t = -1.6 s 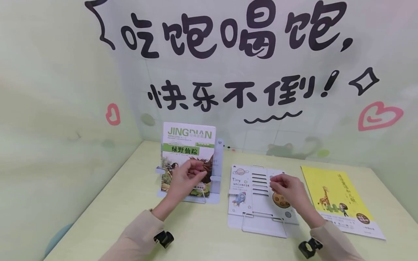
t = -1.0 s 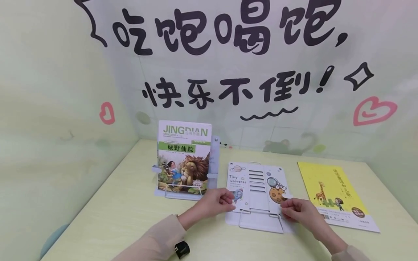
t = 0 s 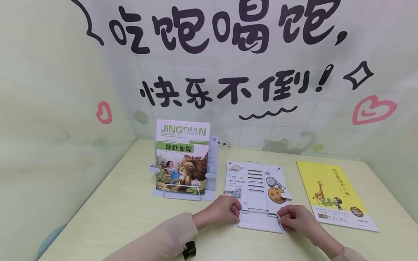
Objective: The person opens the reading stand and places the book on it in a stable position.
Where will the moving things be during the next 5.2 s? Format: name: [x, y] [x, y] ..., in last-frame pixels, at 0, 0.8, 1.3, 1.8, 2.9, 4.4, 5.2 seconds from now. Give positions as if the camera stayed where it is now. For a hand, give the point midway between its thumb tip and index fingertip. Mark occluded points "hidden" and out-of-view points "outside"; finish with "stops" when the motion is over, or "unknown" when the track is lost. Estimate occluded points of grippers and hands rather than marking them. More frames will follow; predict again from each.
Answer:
white space-themed reading stand: [256, 194] [256, 194] [256, 194] [257, 195] [256, 193] [266, 190] [266, 190]
left hand: [234, 217] [233, 216] [234, 218] [233, 219] [224, 177] [227, 172] [228, 161]
right hand: [272, 219] [273, 219] [273, 221] [274, 227] [286, 189] [293, 185] [297, 193]

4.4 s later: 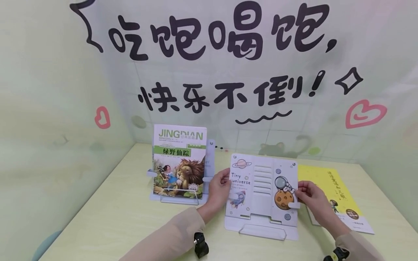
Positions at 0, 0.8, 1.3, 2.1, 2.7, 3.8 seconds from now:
white space-themed reading stand: [263, 192] [262, 192] [262, 193] [262, 193] [260, 193] [255, 202]
left hand: [224, 175] [225, 164] [248, 150] [279, 168] [276, 169] [264, 182]
right hand: [289, 187] [292, 195] [292, 197] [292, 202] [297, 194] [285, 190]

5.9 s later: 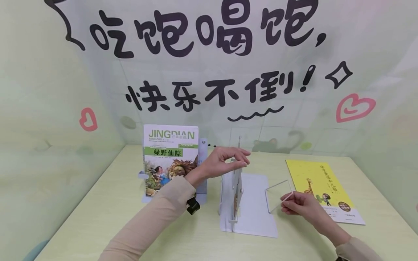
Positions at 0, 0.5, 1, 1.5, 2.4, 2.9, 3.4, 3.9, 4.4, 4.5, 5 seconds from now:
white space-themed reading stand: [239, 193] [239, 193] [243, 192] [247, 193] [251, 193] [252, 193] [252, 193] [247, 192] stops
left hand: [238, 165] [241, 165] [251, 167] [258, 169] [266, 173] [269, 175] [269, 175] [266, 176] [266, 176] [266, 176] [252, 149]
right hand: [276, 202] [261, 209] [259, 210] [261, 210] [261, 211] [259, 208] [260, 208] [255, 209] [256, 210] [257, 211] [251, 222]

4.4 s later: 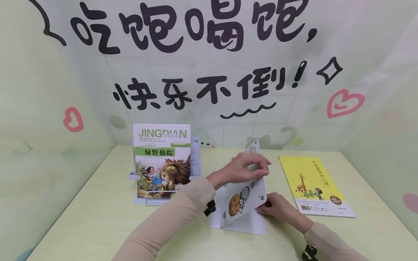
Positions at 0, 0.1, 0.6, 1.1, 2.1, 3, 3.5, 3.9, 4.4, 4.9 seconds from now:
white space-themed reading stand: [242, 191] [242, 192] [242, 189] [241, 188] [247, 179] [247, 165] stops
left hand: [260, 174] [260, 174] [245, 147] [237, 153] [224, 153] [213, 161] [211, 164] [211, 165] [228, 163] [275, 196]
right hand: [250, 207] [251, 209] [246, 220] [233, 211] [265, 200] [271, 167] [269, 164] [269, 164] [300, 169] [335, 187]

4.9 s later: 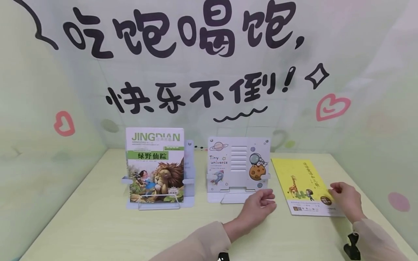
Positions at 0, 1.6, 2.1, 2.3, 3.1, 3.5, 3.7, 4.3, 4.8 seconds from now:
yellow book with giraffe cover: [305, 186] [304, 185] [303, 186] [305, 186] [309, 181] [306, 174] [303, 169] [269, 143] [250, 135]
left hand: [267, 197] [280, 197] [281, 197] [284, 198] [285, 201] [279, 196] [274, 191] [236, 161] [216, 150]

